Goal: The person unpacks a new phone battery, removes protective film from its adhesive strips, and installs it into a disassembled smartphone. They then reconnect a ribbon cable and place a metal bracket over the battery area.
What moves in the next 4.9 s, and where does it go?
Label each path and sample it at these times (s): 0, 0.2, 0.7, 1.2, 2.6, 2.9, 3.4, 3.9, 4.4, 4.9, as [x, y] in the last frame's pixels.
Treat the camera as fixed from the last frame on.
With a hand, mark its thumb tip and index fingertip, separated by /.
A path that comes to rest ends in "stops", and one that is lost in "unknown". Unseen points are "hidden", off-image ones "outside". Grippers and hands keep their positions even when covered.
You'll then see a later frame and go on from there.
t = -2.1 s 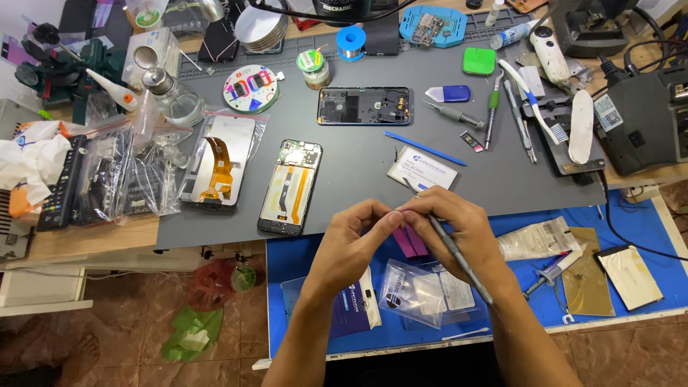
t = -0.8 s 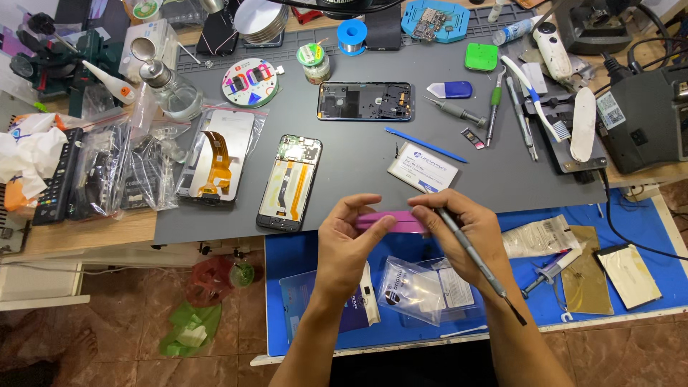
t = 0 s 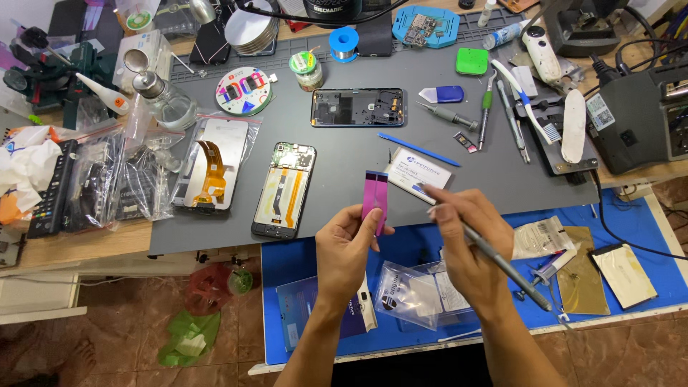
long metal blade tool: [490, 253] [465, 270] [439, 272] [430, 266] [518, 180] [550, 126] stops
pink and blue adhesive strip: [381, 202] [388, 198] [392, 189] [386, 186] [379, 214] [387, 216] [414, 211] [432, 180] [395, 176] [374, 169]
pink and blue adhesive strip: [370, 201] [379, 197] [382, 189] [377, 187] [370, 210] [375, 211] [398, 208] [374, 168] [372, 158] [372, 158]
left hand: [381, 211]/[382, 208] [383, 211]/[383, 209] [384, 213]/[390, 206] [382, 214]/[388, 207] [370, 227]/[383, 221] [372, 232]/[388, 225] [394, 229]/[407, 225] [351, 163]/[353, 150] [353, 163]/[377, 158] [353, 173]/[364, 173]
right hand: [441, 203]/[429, 188] [406, 223]/[410, 212] [395, 219]/[404, 219] [390, 222]/[399, 220] [471, 146]/[474, 144] [539, 137]/[563, 169] [410, 212]/[409, 221] [440, 182]/[430, 185] [396, 175]/[389, 169] [385, 167]/[374, 157]

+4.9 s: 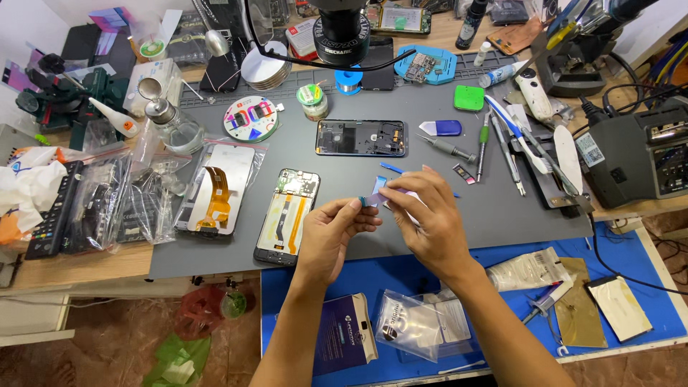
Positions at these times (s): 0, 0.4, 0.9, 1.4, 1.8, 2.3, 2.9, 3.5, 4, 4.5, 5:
pink and blue adhesive strip: [378, 199] [376, 209] [379, 215] [394, 226] [404, 220] [392, 222] [388, 216] [402, 203] [369, 202] [389, 210] [389, 210]
left hand: [357, 202]/[368, 202] [364, 207]/[369, 203] [370, 212]/[375, 214] [367, 212]/[372, 198] [371, 216]/[381, 213] [370, 217]/[378, 201] [370, 214]/[377, 207] [369, 209]/[377, 209] [381, 218]/[385, 214] [376, 218]/[381, 218] [364, 210]/[371, 217]
right hand: [390, 199]/[380, 189] [373, 217]/[373, 196] [380, 225]/[377, 205] [392, 212]/[384, 206] [393, 211]/[385, 208] [394, 215]/[389, 209] [392, 214]/[385, 216] [393, 214]/[404, 211] [385, 217]/[384, 210] [397, 216]/[397, 204] [397, 215]/[394, 209]

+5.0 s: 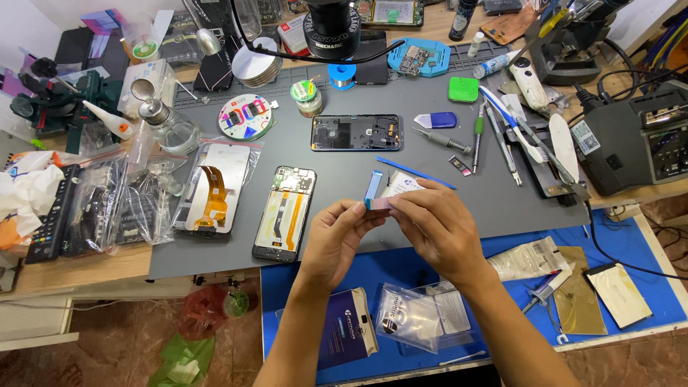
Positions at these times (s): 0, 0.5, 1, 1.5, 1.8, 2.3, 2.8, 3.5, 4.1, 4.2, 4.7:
pink and blue adhesive strip: [385, 203] [441, 196] [481, 185] [489, 184] [471, 194] [441, 247] [452, 263] [448, 259] [429, 273] [373, 201] [383, 217]
white and silver phone battery: [406, 186] [406, 186] [419, 207] [440, 185] [396, 210] [411, 222] [420, 236] [412, 239] [441, 237] [424, 256] [429, 283]
left hand: [361, 204]/[368, 211] [373, 206]/[377, 196] [421, 223]/[434, 196] [442, 211]/[448, 163] [362, 190]/[396, 182] [410, 263]/[399, 234] [391, 258]/[399, 269] [394, 261]/[411, 264] [379, 270]/[384, 257] [360, 258]/[366, 247] [370, 268]/[390, 249]
right hand: [393, 208]/[389, 201] [453, 194]/[453, 191] [486, 184]/[482, 187] [495, 186]/[493, 180] [480, 201]/[481, 190] [457, 247]/[449, 237] [451, 264]/[446, 257] [445, 259]/[438, 254] [479, 293]/[430, 255] [500, 316]/[438, 238] [401, 263]/[390, 249]

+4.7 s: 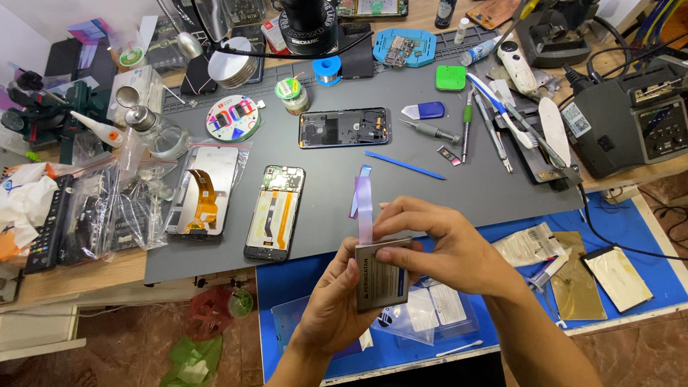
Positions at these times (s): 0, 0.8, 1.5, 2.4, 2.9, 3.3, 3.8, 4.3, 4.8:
pink and blue adhesive strip: [364, 211] [377, 251] [371, 219] [366, 256] [346, 240] [336, 237] [343, 242] [345, 238] [317, 235]
white and silver phone battery: [383, 274] [378, 274] [377, 273] [371, 265] [366, 235] [368, 235] [368, 232] [367, 230] [328, 216]
left hand: [354, 262]/[375, 242] [350, 257]/[366, 241] [349, 257]/[365, 239] [347, 246]/[356, 232] [311, 238]/[332, 222] [341, 239]/[344, 217] [346, 237]/[350, 221] [352, 237]/[352, 217] [307, 232]/[304, 220]
right hand: [382, 256]/[371, 243] [373, 263]/[355, 239] [369, 242]/[369, 239] [379, 283]/[358, 233] [389, 241]/[388, 223] [393, 234]/[387, 219] [393, 229]/[388, 215] [396, 228]/[392, 214] [418, 221]/[416, 197]

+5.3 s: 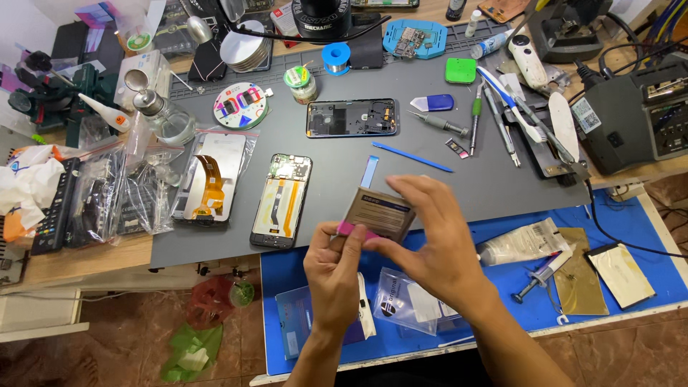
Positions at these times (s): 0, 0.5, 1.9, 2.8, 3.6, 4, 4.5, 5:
pink and blue adhesive strip: [360, 233] [359, 234] [361, 226] [349, 225] [362, 193] [381, 180] [358, 217] [357, 221]
white and silver phone battery: [378, 217] [370, 219] [373, 225] [368, 224] [377, 195] [381, 189] [339, 210] [336, 214]
left hand: [360, 230]/[360, 230] [357, 225]/[356, 223] [367, 244]/[362, 237] [347, 200]/[348, 245] [371, 211]/[368, 208] [367, 206]/[363, 193] [334, 194]/[335, 185] [358, 203]/[333, 184]
right hand: [368, 244]/[391, 180] [366, 243]/[370, 187] [377, 225]/[363, 209] [366, 229]/[364, 202] [380, 194]/[371, 180] [383, 198]/[383, 184] [372, 196]/[368, 178] [360, 198]/[360, 191]

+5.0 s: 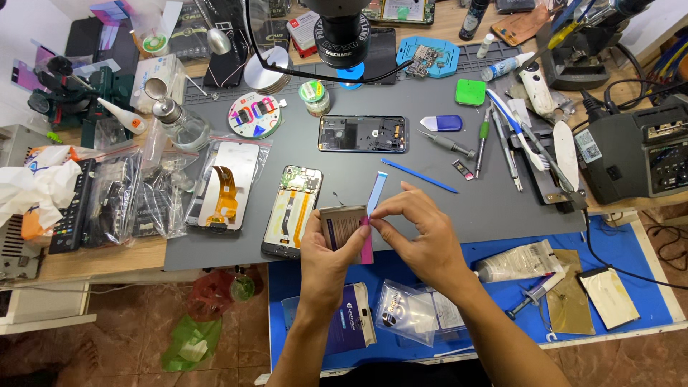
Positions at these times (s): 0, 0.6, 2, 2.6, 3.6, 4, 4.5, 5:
pink and blue adhesive strip: [367, 242] [367, 245] [364, 243] [358, 243] [366, 244] [357, 239] [358, 256] [360, 256]
white and silver phone battery: [346, 233] [345, 236] [344, 233] [334, 226] [345, 233] [331, 223] [320, 218] [318, 217]
left hand: [368, 225]/[344, 203] [366, 225]/[355, 210] [352, 224]/[346, 206] [331, 225]/[331, 198] [365, 238]/[352, 209] [332, 228]/[317, 195] [319, 223]/[303, 193] [315, 220]/[304, 194]
right hand: [371, 221]/[371, 215] [372, 224]/[369, 224] [372, 228]/[368, 227] [372, 251]/[366, 251] [374, 220]/[375, 218] [369, 245]/[365, 243] [374, 266]/[377, 270] [378, 270]/[381, 272]

